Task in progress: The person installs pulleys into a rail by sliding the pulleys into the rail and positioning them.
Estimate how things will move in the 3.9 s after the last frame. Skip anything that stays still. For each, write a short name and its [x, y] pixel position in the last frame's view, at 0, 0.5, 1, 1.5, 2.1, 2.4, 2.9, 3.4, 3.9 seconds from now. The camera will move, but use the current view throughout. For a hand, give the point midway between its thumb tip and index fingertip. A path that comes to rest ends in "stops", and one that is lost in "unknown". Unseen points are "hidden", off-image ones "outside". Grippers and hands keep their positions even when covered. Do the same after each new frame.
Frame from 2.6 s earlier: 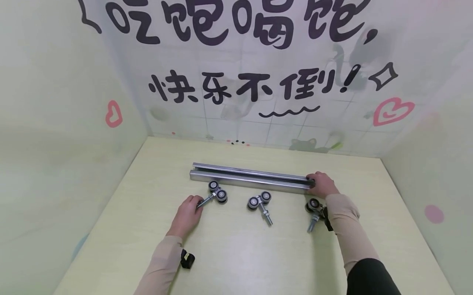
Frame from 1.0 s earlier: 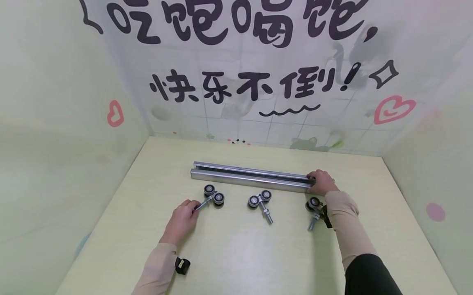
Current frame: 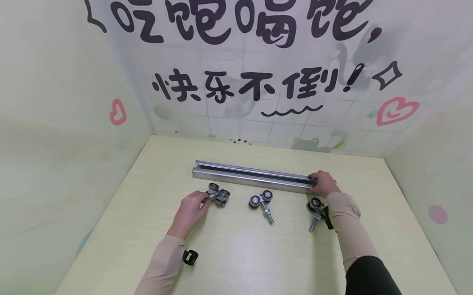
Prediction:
four-wheel pulley with threaded bolt: [217, 195] [219, 194] [220, 194] [224, 195] [227, 196] [227, 195] [227, 195] [226, 195] [220, 195]
left hand: [203, 199] [204, 197] [207, 193] [212, 187] [217, 184] [217, 184] [217, 186] [217, 185] [212, 187]

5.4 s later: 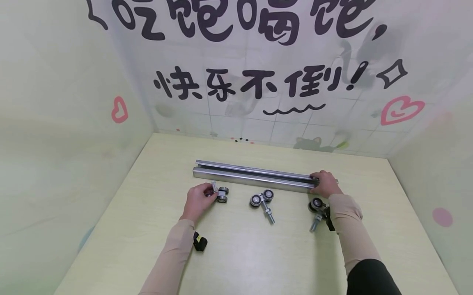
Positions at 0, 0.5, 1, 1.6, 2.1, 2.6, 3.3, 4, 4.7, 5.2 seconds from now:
four-wheel pulley with threaded bolt: [220, 193] [218, 194] [211, 193] [203, 193] [201, 193] [199, 192] [188, 184] [183, 175] [188, 171] [189, 169]
left hand: [210, 190] [209, 190] [201, 190] [193, 189] [192, 188] [189, 189] [178, 179] [173, 169] [179, 163] [181, 162]

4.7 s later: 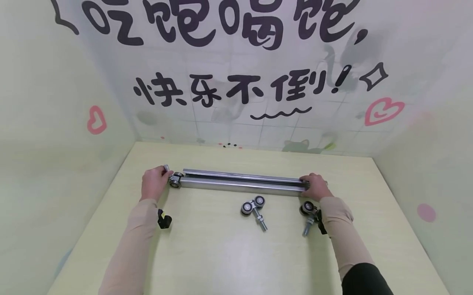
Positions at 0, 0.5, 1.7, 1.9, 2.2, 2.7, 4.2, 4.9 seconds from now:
four-wheel pulley with threaded bolt: [174, 179] [175, 177] [184, 174] [186, 172] [192, 172] [200, 173] stops
left hand: [164, 173] [167, 171] [180, 173] [183, 173] [187, 174] [195, 175] [193, 181] [193, 181]
right hand: [294, 186] [295, 187] [295, 186] [295, 186] [294, 186] [294, 186] [277, 182] [197, 166]

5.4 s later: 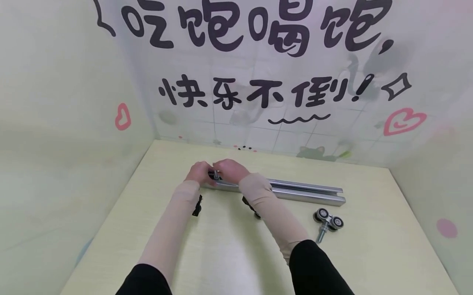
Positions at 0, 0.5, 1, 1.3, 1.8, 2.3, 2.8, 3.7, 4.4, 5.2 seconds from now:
four-wheel pulley with threaded bolt: [217, 175] [219, 176] [228, 176] [232, 177] [240, 178] [246, 178] [252, 179] [267, 181] [284, 183] [303, 185]
right hand: [210, 172] [212, 169] [221, 169] [225, 169] [235, 171] [242, 172] [248, 172] [264, 175] [280, 177] [302, 179]

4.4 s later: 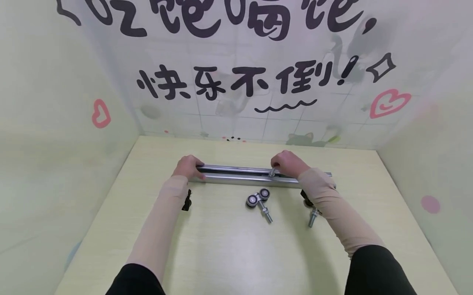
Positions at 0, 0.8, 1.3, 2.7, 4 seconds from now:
four-wheel pulley with threaded bolt: [273, 173] [292, 174] [308, 175] [324, 176] [321, 176]
right hand: [269, 168] [290, 169] [305, 170] [322, 170] [317, 170]

